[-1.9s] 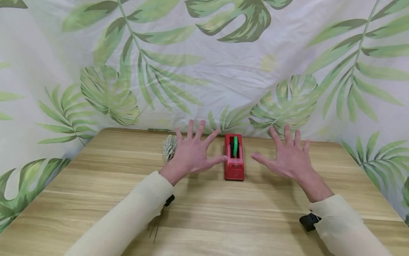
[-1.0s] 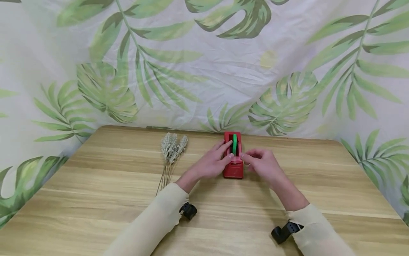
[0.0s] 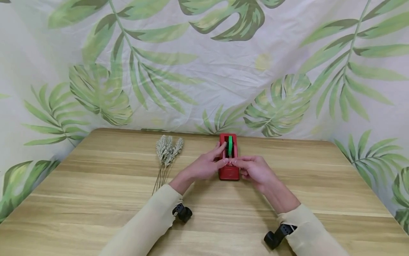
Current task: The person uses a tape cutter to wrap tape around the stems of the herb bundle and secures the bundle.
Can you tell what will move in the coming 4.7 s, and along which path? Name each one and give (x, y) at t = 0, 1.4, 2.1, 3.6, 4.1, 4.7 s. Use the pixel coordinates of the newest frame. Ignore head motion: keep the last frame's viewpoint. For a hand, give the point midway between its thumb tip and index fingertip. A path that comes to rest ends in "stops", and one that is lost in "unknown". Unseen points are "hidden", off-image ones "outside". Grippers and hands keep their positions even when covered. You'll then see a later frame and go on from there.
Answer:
right hand: (224, 159) (224, 160) (225, 162) (226, 170) (226, 171) (226, 174)

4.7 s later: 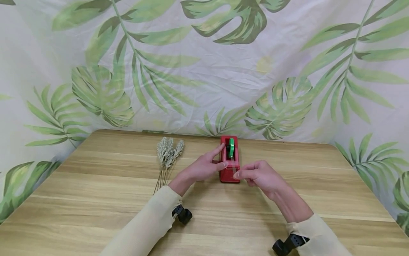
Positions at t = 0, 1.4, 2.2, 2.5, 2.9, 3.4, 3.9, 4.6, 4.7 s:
clear tape strip: (233, 167) (234, 171) (235, 171) (235, 172) (235, 174) (235, 177) (234, 179) stops
right hand: (227, 177) (228, 181) (228, 182) (228, 183) (228, 187) (229, 191) (230, 197) (231, 204) (232, 205)

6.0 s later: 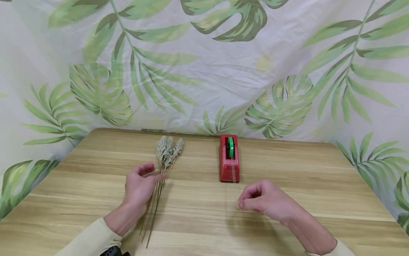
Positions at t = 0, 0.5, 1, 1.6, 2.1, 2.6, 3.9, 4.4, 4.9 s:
dried herb bundle: (163, 173) (163, 174) (161, 172) (158, 167) (160, 164) (168, 165) (237, 184) (246, 177) (244, 178)
clear tape strip: (234, 181) (234, 181) (234, 181) (236, 179) (238, 176) (244, 167) (235, 151) (237, 155) (236, 163)
left hand: (155, 168) (156, 173) (152, 175) (150, 168) (150, 167) (154, 166) (209, 180) (221, 177) (225, 177)
right hand: (231, 205) (232, 205) (232, 204) (234, 202) (237, 197) (247, 174) (232, 144) (233, 155) (231, 167)

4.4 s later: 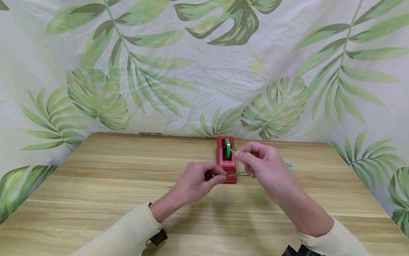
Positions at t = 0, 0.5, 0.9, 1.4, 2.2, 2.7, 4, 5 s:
dried herb bundle: (238, 174) (237, 176) (244, 177) (242, 182) (244, 182) (247, 184) (241, 186) (239, 187)
clear tape strip: (233, 156) (232, 164) (233, 171) (232, 176) (234, 174) (233, 174) (231, 175) (231, 176)
left hand: (218, 177) (221, 177) (219, 180) (218, 186) (222, 186) (223, 190) (219, 188) (219, 189)
right hand: (228, 156) (227, 167) (226, 182) (226, 192) (228, 183) (227, 183) (237, 177) (233, 189)

